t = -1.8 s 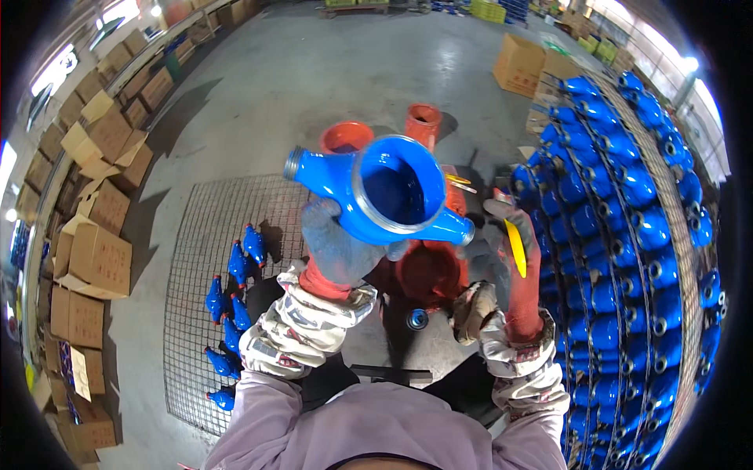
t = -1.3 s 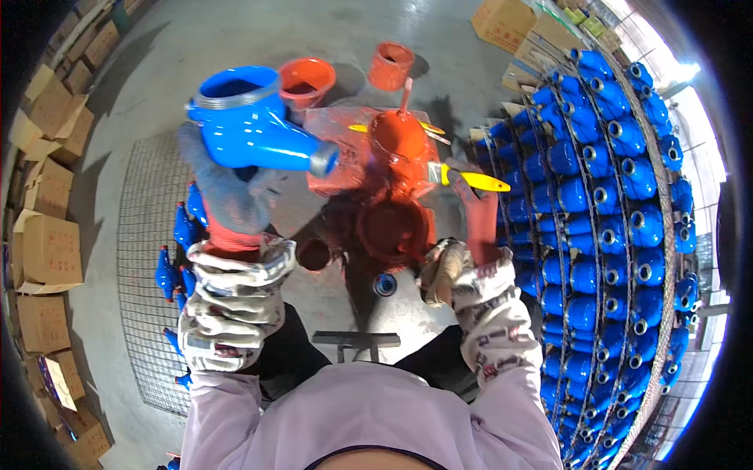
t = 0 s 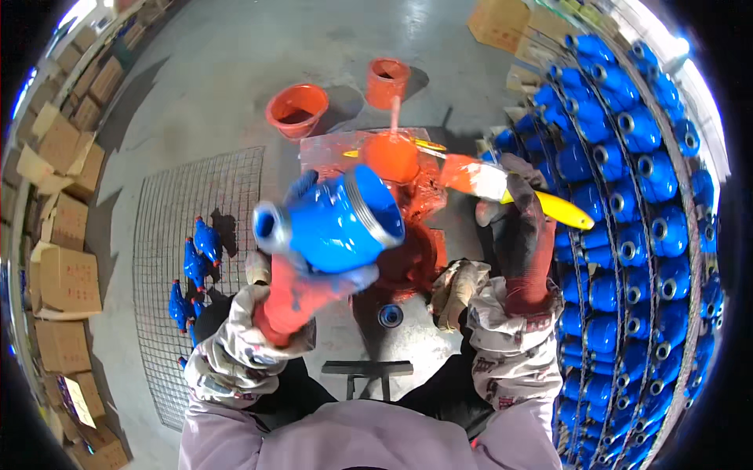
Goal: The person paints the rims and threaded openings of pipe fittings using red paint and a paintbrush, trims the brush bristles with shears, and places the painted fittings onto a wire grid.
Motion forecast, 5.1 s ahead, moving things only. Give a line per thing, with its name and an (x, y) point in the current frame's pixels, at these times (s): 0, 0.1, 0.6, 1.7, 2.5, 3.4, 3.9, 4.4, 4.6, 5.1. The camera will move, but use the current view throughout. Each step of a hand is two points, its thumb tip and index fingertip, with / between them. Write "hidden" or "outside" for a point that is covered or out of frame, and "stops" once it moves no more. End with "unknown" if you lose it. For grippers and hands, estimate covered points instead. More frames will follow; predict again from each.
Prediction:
blue pipe fitting: (332, 223) (373, 243) (434, 291) (346, 228) (340, 268) (406, 285) (373, 261) (366, 254) (361, 255) (364, 267)
yellow-handled paintbrush: (515, 192) (524, 200) (517, 199) (440, 319) (493, 277) (457, 205) (458, 275) (487, 224) (469, 235) (461, 244)
left hand: (354, 264)/(314, 185) (404, 294)/(355, 196) (416, 323)/(439, 264) (342, 274)/(340, 207) (328, 243)/(388, 254) (395, 319)/(405, 247) (378, 297)/(362, 228) (380, 289)/(366, 227) (374, 288)/(356, 225) (354, 263)/(370, 233)
right hand: (513, 185)/(504, 165) (506, 192)/(512, 178) (502, 194)/(499, 196) (427, 341)/(412, 318) (504, 281)/(492, 264) (442, 213)/(455, 218) (421, 275)/(437, 246) (480, 252)/(487, 206) (458, 242)/(469, 218) (446, 250)/(456, 222)

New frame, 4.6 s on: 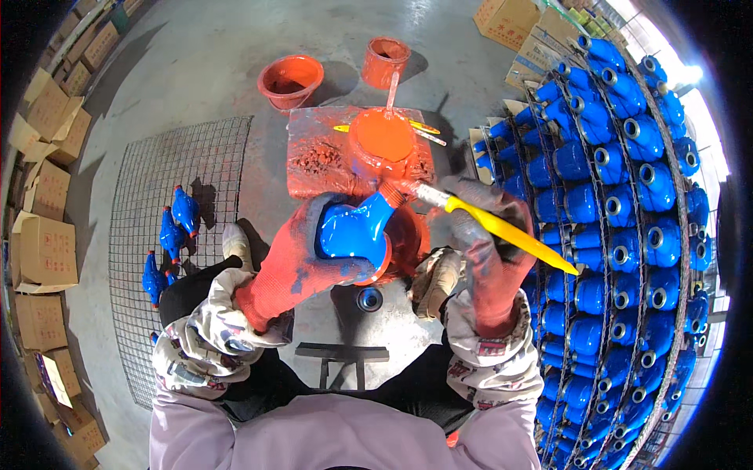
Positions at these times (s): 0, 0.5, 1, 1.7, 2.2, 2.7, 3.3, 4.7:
blue pipe fitting: (355, 233) (358, 247) (320, 248) (316, 237) (326, 200) (352, 224) (396, 266) (362, 286)
yellow-handled paintbrush: (482, 220) (474, 228) (507, 201) (492, 223) (511, 181) (514, 182) (456, 179) (470, 195)
left hand: (368, 271)/(352, 199) (348, 240)/(366, 210) (290, 205)/(389, 214) (308, 206)/(385, 249) (246, 167)/(355, 169) (354, 245)/(361, 209) (375, 292)/(400, 234) (291, 229)/(399, 255)
right hand: (469, 227)/(483, 200) (456, 233)/(470, 202) (506, 203)/(513, 176) (488, 238)/(493, 202) (550, 192)/(507, 161) (502, 178)/(492, 165) (437, 189)/(452, 195) (515, 193)/(467, 160)

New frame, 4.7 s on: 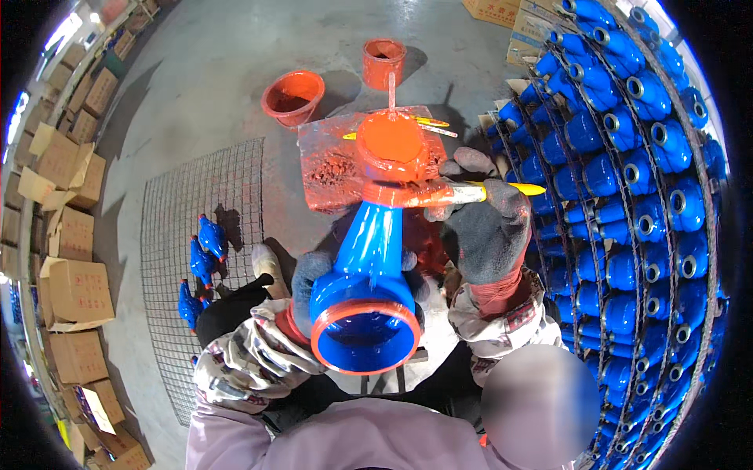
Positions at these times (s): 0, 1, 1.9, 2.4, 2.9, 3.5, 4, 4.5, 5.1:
blue pipe fitting: (367, 294) (372, 279) (292, 230) (266, 227) (279, 231) (262, 237) (254, 242) (235, 230) (227, 217)
yellow-handled paintbrush: (465, 193) (527, 214) (412, 324) (321, 383) (436, 292) (386, 297) (356, 335) (398, 306) (267, 390)
left hand: (295, 249)/(402, 260) (327, 244)/(404, 243) (241, 207)/(287, 189) (213, 208)/(247, 186) (218, 205)/(264, 183) (200, 208)/(257, 181) (186, 214)/(261, 187) (182, 216)/(246, 193) (178, 215)/(219, 183)
right hand: (510, 184)/(458, 158) (535, 214)/(519, 196) (411, 325)/(409, 289) (296, 391)/(320, 348) (413, 286)/(413, 245) (393, 296)/(377, 251) (354, 368)/(365, 300) (381, 304)/(383, 254) (258, 381)/(244, 363)

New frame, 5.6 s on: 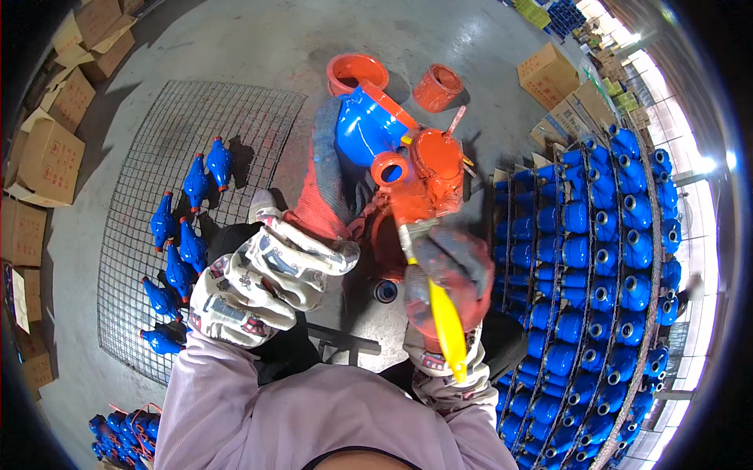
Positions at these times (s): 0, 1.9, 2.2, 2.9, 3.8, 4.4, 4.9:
blue pipe fitting: (374, 129) (262, 114) (256, 130) hidden (254, 142) stops
blue pipe fitting: hidden hidden hidden (680, 274) (652, 246) (360, 76) (362, 92)
yellow-handled paintbrush: (424, 276) (428, 187) (437, 185) (688, 286) (658, 274) (492, 177) (460, 174)
left hand: (327, 101)/(373, 100) (263, 130)/(256, 111) (236, 136)/(228, 117) (431, 99)/(435, 84) (660, 238)/(662, 226) (302, 52)/(352, 48) (319, 64)/(364, 71)
right hand: (400, 287)/(416, 249) (424, 178)/(421, 179) (430, 184)/(426, 183) (673, 288)/(688, 277) (660, 266)/(660, 239) (480, 182)/(481, 167) (458, 177)/(461, 169)

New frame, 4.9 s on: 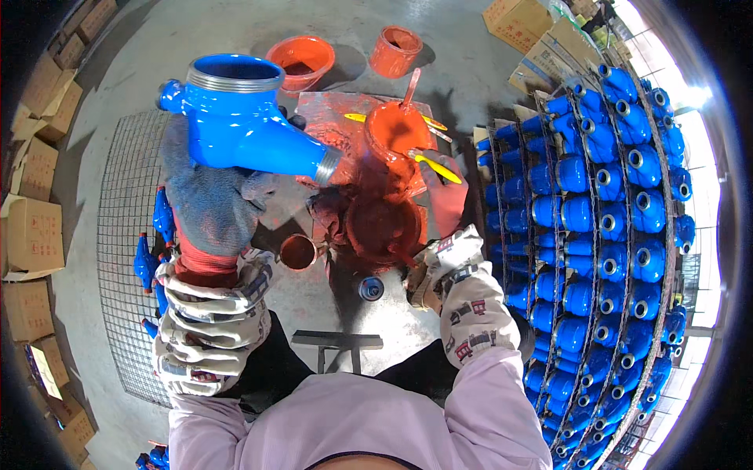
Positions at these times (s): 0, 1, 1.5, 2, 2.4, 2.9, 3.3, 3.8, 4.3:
blue pipe fitting: (245, 123) (462, 289) (465, 279) (433, 229) (416, 210) (420, 235) (397, 245) (435, 259) (428, 268)
yellow-handled paintbrush: (429, 164) (561, 212) (587, 284) (517, 308) (502, 314) (535, 295) (549, 248) (522, 198) (501, 203)
left hand: (170, 121)/(246, 90) (445, 310)/(460, 229) (443, 307)/(481, 246) (445, 291)/(412, 174) (421, 263)/(405, 193) (362, 200)/(417, 196) (343, 195)/(448, 226) (424, 297)/(428, 212) (404, 296)/(435, 231)
right hand: (427, 168)/(430, 157) (556, 213)/(547, 202) (563, 270)/(569, 253) (493, 331)/(500, 301) (477, 326)/(487, 299) (511, 309)/(532, 276) (565, 261)/(546, 221) (515, 198)/(507, 193) (479, 216)/(487, 207)

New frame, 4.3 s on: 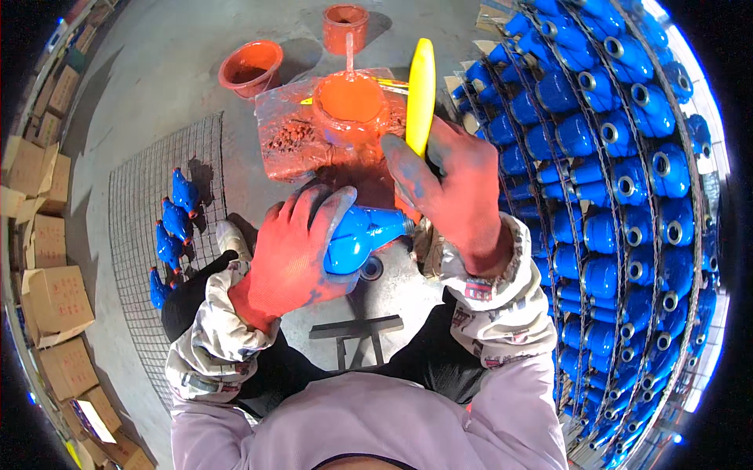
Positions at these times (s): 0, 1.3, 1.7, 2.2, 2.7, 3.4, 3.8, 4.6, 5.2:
blue pipe fitting: (359, 235) (286, 225) (278, 184) (344, 213) (364, 229) (321, 203) (333, 256) (343, 260) (257, 223)
yellow-handled paintbrush: (415, 129) (455, 150) (494, 124) (473, 124) (425, 126) (428, 197) (445, 141) (520, 200) (379, 257)
left hand: (345, 273)/(348, 189) (284, 213)/(348, 220) (181, 167)/(290, 138) (345, 249)/(337, 187) (356, 255)/(355, 190) (332, 228)/(315, 176) (275, 237)/(361, 204) (303, 273)/(370, 215) (191, 205)/(261, 169)
right hand: (385, 154)/(403, 141) (423, 156)/(452, 130) (469, 115)/(477, 94) (453, 125)/(442, 119) (397, 143)/(412, 134) (402, 196)/(410, 158) (453, 129)/(420, 102) (508, 201)/(504, 174) (370, 311)/(370, 214)

